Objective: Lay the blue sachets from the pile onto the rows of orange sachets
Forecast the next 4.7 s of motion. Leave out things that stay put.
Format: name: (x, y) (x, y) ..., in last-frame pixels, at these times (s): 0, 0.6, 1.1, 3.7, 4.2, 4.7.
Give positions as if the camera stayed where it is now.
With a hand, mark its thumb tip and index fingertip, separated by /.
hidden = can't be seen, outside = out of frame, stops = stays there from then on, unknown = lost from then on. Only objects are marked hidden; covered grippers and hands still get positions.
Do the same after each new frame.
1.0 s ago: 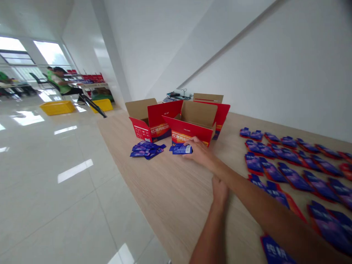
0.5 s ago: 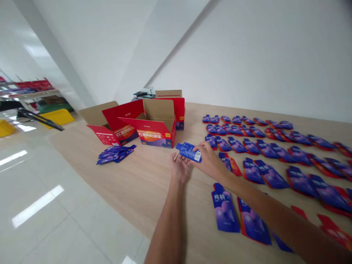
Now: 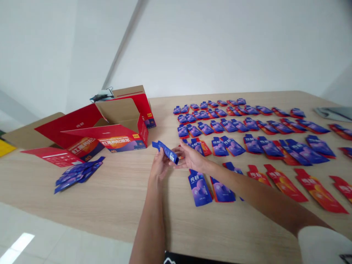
blue sachet: (167, 153) (211, 160) (275, 182) hidden hidden hidden
blue sachet: hidden hidden hidden hidden (90, 177) (125, 160)
right hand: (177, 142)/(172, 152) (216, 165)/(214, 164) (280, 183)/(274, 178) (94, 172)/(95, 164) (99, 179)/(103, 167) (121, 153)/(127, 153)

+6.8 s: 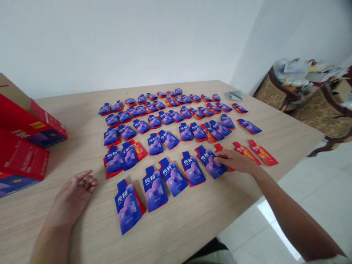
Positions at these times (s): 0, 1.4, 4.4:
blue sachet: (211, 163) (201, 168) (201, 168)
left hand: (78, 178)/(90, 172) (87, 177)/(92, 174) (28, 192)/(63, 181)
right hand: (214, 160)/(216, 164) (190, 182)/(189, 178) outside

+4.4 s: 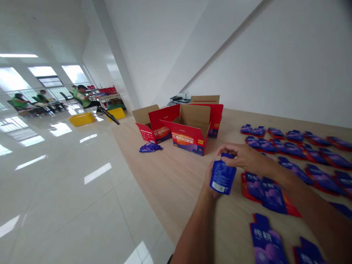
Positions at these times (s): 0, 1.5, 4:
blue sachet: (223, 175) (248, 183) hidden
left hand: (216, 159)/(226, 166) (256, 173)/(259, 172) (237, 170)/(245, 175)
right hand: (223, 161)/(216, 157) (250, 209)/(253, 199) unknown

